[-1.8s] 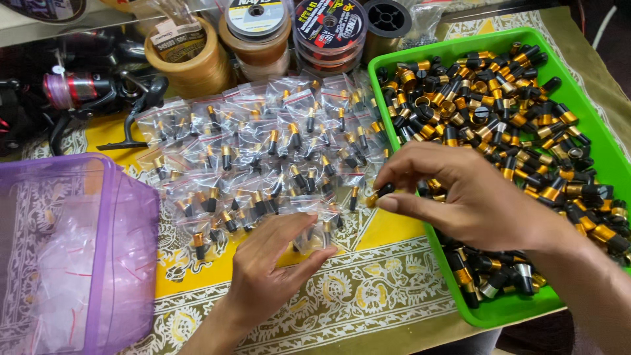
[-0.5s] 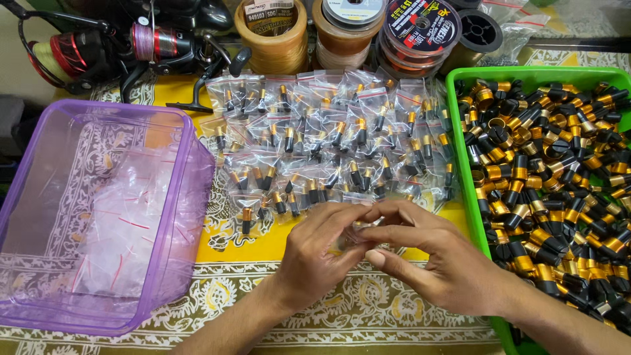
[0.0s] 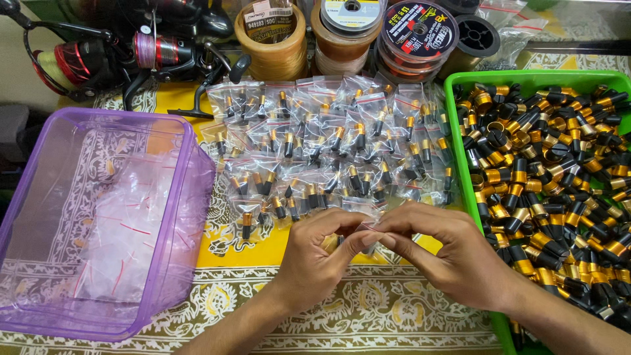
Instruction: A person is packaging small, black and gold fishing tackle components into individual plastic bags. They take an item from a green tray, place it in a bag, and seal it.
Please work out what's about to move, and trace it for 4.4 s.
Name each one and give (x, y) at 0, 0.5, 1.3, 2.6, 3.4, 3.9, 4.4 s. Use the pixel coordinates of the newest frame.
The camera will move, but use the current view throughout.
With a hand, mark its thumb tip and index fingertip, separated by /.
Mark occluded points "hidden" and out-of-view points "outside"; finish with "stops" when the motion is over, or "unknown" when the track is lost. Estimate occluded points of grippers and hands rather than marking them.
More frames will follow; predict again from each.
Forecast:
black and gold cap: hidden (370, 243) (369, 248) (336, 205) (317, 231) (306, 247) (306, 247)
small clear zip bag: (367, 235) (369, 230) (370, 238) (333, 200) (318, 227) (309, 243) (309, 243)
left hand: (375, 239)/(373, 222) (364, 224)/(369, 222) (371, 228)/(379, 237) (328, 192)/(327, 185) (364, 200)/(363, 187) (162, 205)/(146, 195) (138, 215)/(98, 185)
right hand: (383, 243)/(369, 234) (385, 230)/(379, 233) (385, 235)/(381, 239) (412, 207)/(416, 212) (384, 244)/(381, 221) (386, 243)/(380, 213) (397, 237)/(388, 213)

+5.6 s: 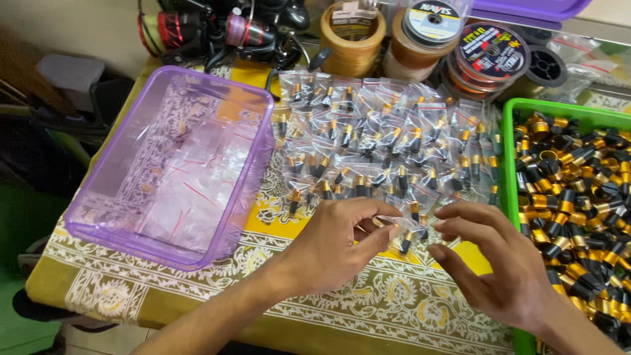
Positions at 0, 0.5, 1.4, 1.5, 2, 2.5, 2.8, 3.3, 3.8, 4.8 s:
small clear zip bag: (396, 227) (414, 227) (391, 254) (381, 243) (368, 229) (375, 230) (379, 230) (391, 240) (397, 231) (398, 229)
black and gold cap: hidden hidden hidden hidden hidden hidden (603, 253) (532, 227) (397, 229) hidden
left hand: (397, 232)/(402, 221) (422, 247)/(443, 218) (425, 270)/(429, 253) (418, 262)/(419, 245) (408, 253)/(408, 221) (416, 257)/(418, 220) (418, 259)/(417, 221) (427, 263)/(421, 224) (422, 245)/(416, 210) (407, 218)/(412, 212)
right hand: (436, 253)/(441, 227) (432, 241)/(434, 227) (445, 270)/(435, 253) (463, 260)/(454, 232) outside (616, 255)/(623, 228) (610, 260)/(617, 244) (565, 247)/(570, 218) (431, 246)/(429, 214) (428, 229)/(423, 228)

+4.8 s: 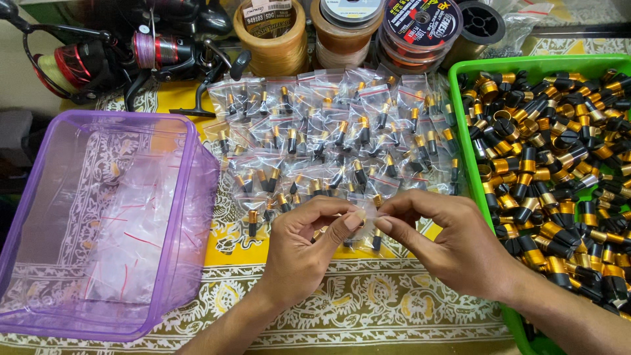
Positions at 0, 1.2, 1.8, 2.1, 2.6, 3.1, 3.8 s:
small clear zip bag: (365, 223) (356, 237) (322, 192) (339, 205) (339, 208) stops
black and gold cap: hidden (350, 245) (321, 201) (337, 211) (339, 213) (345, 212) (345, 212)
left hand: (356, 220)/(363, 211) (355, 224)/(361, 220) (315, 185)/(315, 185) (333, 196)/(326, 179) (334, 199)/(328, 195) (77, 218)/(95, 207) (122, 273)/(114, 272)
right hand: (381, 226)/(378, 224) (376, 232)/(377, 234) (400, 195)/(409, 203) (386, 213)/(391, 215) (381, 225)/(384, 221) (384, 239)/(385, 234) (385, 234)/(390, 234)

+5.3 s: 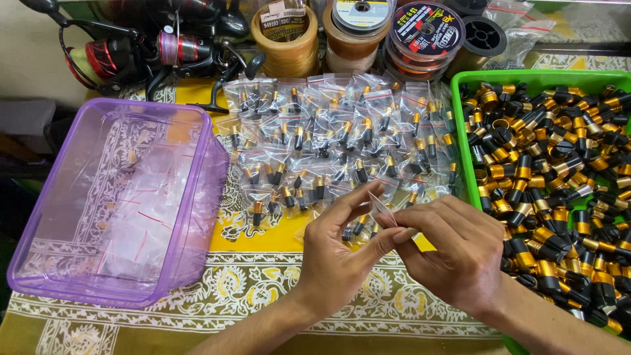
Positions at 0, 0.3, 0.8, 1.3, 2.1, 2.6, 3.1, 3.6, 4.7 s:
small clear zip bag: (383, 212) (367, 208) (360, 206) (369, 209) (374, 221) (374, 222) (361, 218) (373, 214) (367, 229)
black and gold cap: hidden hidden hidden (577, 206) (561, 170) (384, 218) (362, 225) (370, 219) (363, 236)
left hand: (401, 234)/(379, 180) (388, 226)/(371, 185) (371, 221)/(351, 179) (377, 231)/(361, 188) (388, 241)/(375, 200) (388, 238)/(378, 198) (382, 237)/(369, 189) (362, 208)/(368, 204) (363, 224)/(367, 218)
right hand: (383, 218)/(386, 216) (375, 226)/(386, 210) (532, 175)/(540, 158) (580, 216)/(569, 203) (558, 192)/(555, 167) (383, 231)/(379, 212) (369, 229)/(360, 218) (389, 217)/(384, 196) (376, 227)/(377, 227)

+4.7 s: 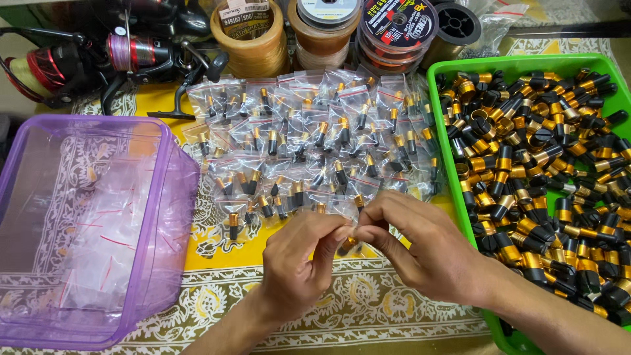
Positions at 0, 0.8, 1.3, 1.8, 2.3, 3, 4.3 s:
small clear zip bag: (351, 238) (410, 177) (415, 185) (412, 189) stops
black and gold cap: (347, 246) (411, 185) (416, 192) stops
left hand: (346, 233)/(350, 226) outside/(442, 342) unknown
right hand: (360, 235)/(362, 234) (418, 166)/(411, 157) (414, 176)/(412, 168) (408, 175)/(407, 162) (399, 176)/(407, 164) (408, 175)/(414, 163) (360, 237)/(360, 236)

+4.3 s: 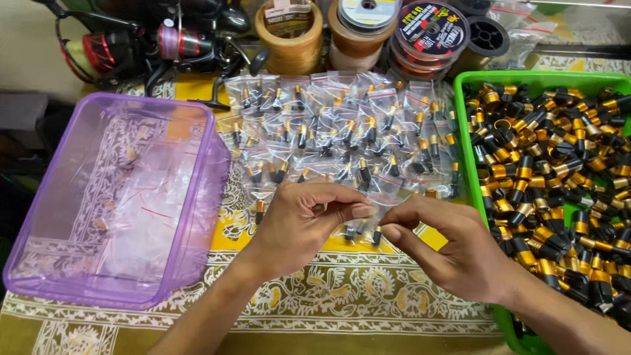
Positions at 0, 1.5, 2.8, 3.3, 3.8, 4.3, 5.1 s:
small clear zip bag: (378, 212) (375, 216) (378, 223) (381, 230) (379, 227) (351, 218) (350, 213)
left hand: (367, 214)/(371, 205) (389, 252)/(373, 193) (381, 241)/(371, 203) (387, 246)/(379, 214) (376, 241)/(370, 209) (364, 225)/(348, 189) (360, 226)/(349, 191)
right hand: (388, 233)/(387, 234) (381, 237)/(385, 229) (395, 249)/(384, 221) (389, 243)/(387, 232) (411, 240)/(400, 211) outside (575, 197)/(571, 182)

